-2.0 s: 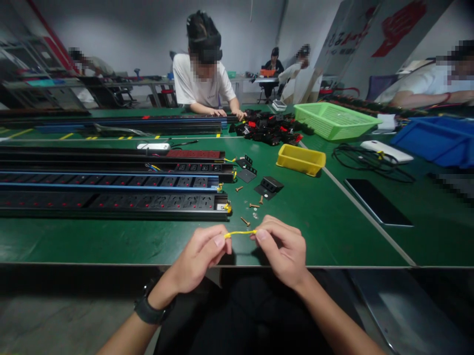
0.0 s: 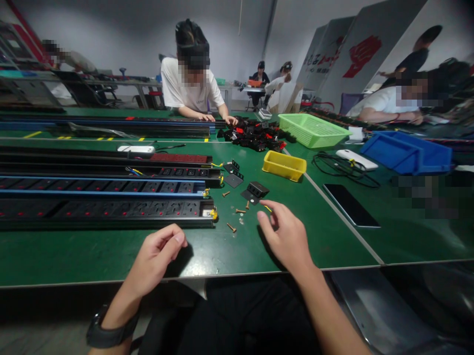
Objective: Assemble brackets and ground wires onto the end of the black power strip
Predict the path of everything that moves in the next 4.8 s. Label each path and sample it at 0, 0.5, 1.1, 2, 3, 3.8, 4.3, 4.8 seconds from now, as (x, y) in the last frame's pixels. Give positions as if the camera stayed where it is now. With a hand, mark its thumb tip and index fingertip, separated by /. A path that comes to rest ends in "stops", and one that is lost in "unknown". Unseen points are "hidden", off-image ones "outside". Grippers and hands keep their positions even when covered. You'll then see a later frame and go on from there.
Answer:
brass screw: (231, 228) (232, 229) (234, 230) hidden (200, 198) hidden hidden hidden
left hand: (184, 233)/(183, 250) (188, 234)/(185, 245) (189, 234)/(186, 246) (181, 233)/(180, 250) (181, 236)/(181, 253) (182, 238)/(181, 259) (206, 214)/(206, 209) (212, 199)/(211, 197)
right hand: (261, 214)/(259, 204) (228, 239)/(222, 236) (232, 233)/(227, 228) (237, 231)/(230, 226) (198, 200)/(207, 204) (210, 197)/(214, 202) (212, 195)/(212, 199) (214, 197)/(207, 196)

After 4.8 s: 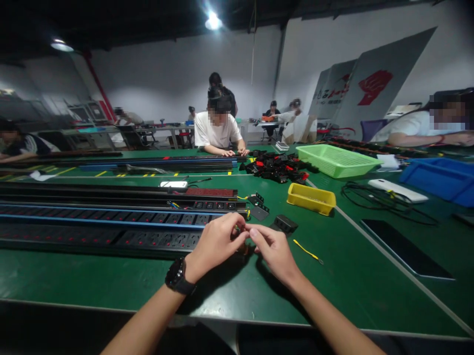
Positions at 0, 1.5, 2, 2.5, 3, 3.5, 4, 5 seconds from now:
left hand: (247, 232)/(245, 230) (241, 239)/(239, 242) (238, 242)/(236, 243) (235, 241)/(236, 243) (236, 241)/(237, 244) (237, 240)/(237, 243) (238, 240)/(238, 244) (242, 242)/(238, 245)
right hand: (250, 230)/(241, 228) (257, 234)/(250, 231) (248, 242)/(245, 245) (246, 242)/(243, 244) (248, 246)/(242, 243) (248, 250)/(246, 251) stops

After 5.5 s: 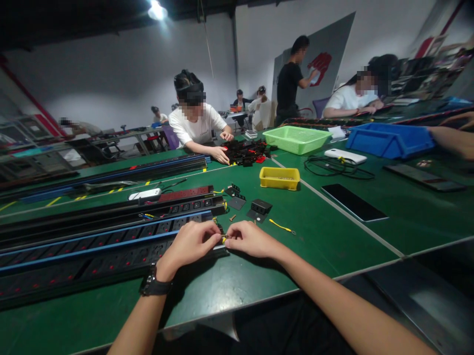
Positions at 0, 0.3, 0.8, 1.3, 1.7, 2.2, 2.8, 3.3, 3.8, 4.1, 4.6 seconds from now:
brass screw: (224, 236) (224, 237) (224, 235) (223, 235) (223, 236) (225, 236) (228, 238) (235, 240) stops
left hand: (220, 236)/(219, 240) (220, 237)/(219, 240) (220, 234)/(220, 239) (218, 234)/(222, 235) (218, 232)/(218, 235) (222, 235)/(215, 243) (230, 239)/(219, 240) stops
right hand: (227, 244)/(228, 245) (228, 244)/(228, 245) (227, 243)/(227, 243) (228, 232)/(230, 241) (228, 232)/(230, 242) (231, 230)/(232, 242) (241, 219)/(236, 227) (239, 221)/(235, 228) (238, 224)/(236, 234) stops

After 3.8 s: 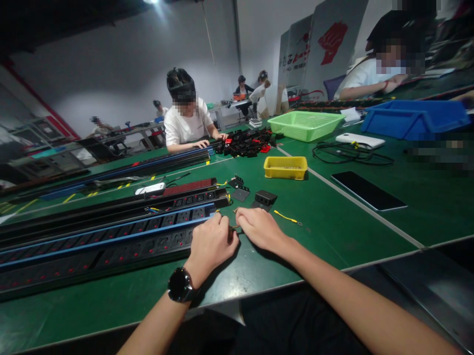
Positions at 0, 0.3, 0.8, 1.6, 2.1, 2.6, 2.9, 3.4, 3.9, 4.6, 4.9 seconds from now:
right hand: (241, 216)/(239, 226) (241, 216)/(240, 227) (241, 218)/(239, 228) (239, 220)/(239, 230) (264, 193)/(257, 201) (272, 198)/(267, 198) (251, 217)/(254, 210) (253, 223)/(255, 216) (256, 222)/(252, 219) (260, 217)/(254, 217) (264, 215)/(256, 213)

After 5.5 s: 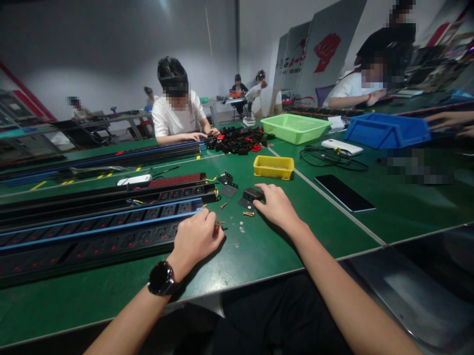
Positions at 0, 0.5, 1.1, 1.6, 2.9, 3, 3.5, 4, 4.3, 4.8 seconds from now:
black metal bracket: (252, 195) (250, 199) (255, 183) (243, 200) (235, 227) (234, 227) (234, 227) (234, 220) (234, 213) (233, 214)
right hand: (256, 200)/(255, 187) (252, 204)/(251, 194) (264, 177)/(259, 187) (250, 185)/(259, 204) (236, 211)/(242, 220) (236, 212)/(244, 221) (242, 215)/(238, 214) (245, 210)/(241, 212) (245, 213)/(242, 215) (241, 225)/(240, 219)

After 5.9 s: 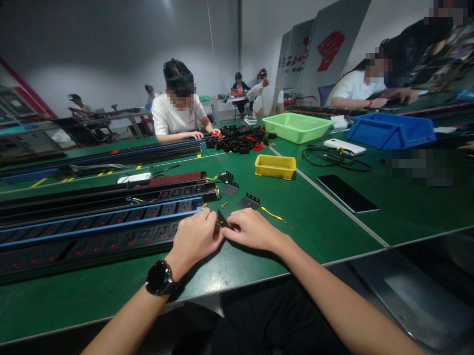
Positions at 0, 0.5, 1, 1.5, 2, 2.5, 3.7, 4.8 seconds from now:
left hand: (218, 228)/(213, 227) (220, 233)/(214, 229) (213, 235)/(213, 233) (211, 228)/(211, 231) (212, 225)/(212, 229) (214, 226)/(212, 229) (204, 216)/(208, 224) (220, 234)/(220, 213)
right hand: (225, 230)/(236, 237) (222, 228)/(232, 235) (219, 234)/(226, 234) (217, 236)/(226, 234) (226, 230)/(226, 233) (226, 227)/(227, 228) (224, 225)/(224, 228) (228, 228)/(222, 224)

